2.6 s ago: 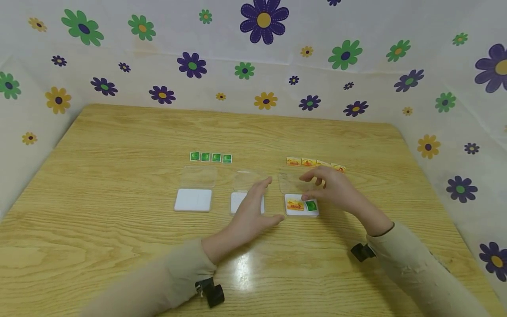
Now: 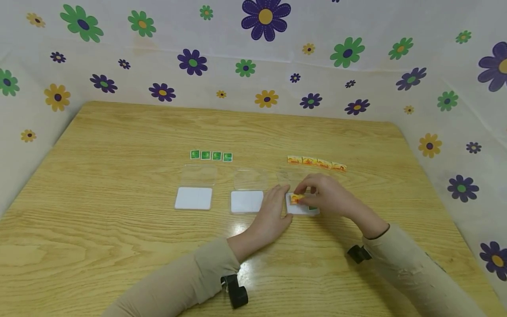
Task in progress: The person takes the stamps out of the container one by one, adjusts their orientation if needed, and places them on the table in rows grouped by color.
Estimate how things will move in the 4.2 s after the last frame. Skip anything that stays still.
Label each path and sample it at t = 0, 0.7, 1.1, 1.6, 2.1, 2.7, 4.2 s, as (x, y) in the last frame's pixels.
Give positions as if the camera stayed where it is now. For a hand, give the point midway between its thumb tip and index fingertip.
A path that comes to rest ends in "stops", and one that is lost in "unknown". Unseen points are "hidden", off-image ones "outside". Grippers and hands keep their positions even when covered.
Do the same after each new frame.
yellow-orange stamp: (297, 199) (318, 179) (331, 173) (345, 169) (352, 169) stops
right hand: (297, 197) (318, 179) (330, 174) (344, 168) (351, 167) (351, 168) (311, 198)

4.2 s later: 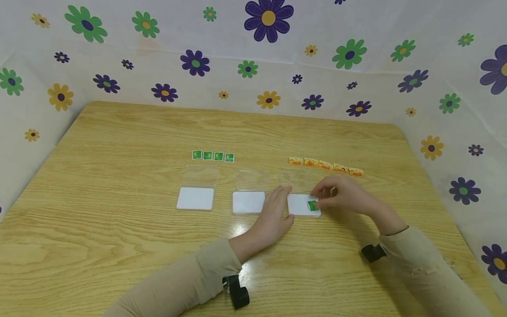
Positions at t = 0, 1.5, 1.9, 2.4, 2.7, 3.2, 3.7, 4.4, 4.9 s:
green stamp: (314, 205) (310, 195) (301, 178) (279, 158) (266, 151) (247, 152) (243, 155) stops
right hand: (313, 199) (310, 193) (301, 176) (278, 158) (265, 151) (247, 151) (243, 155) (243, 155) (266, 154)

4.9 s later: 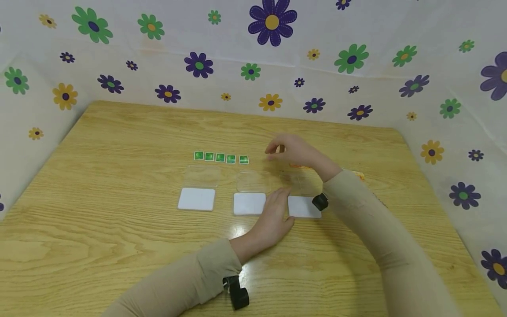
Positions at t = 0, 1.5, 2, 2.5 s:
left hand: (291, 201) (293, 200) (299, 200) (291, 188)
right hand: (268, 156) (360, 168) (357, 172) (356, 176)

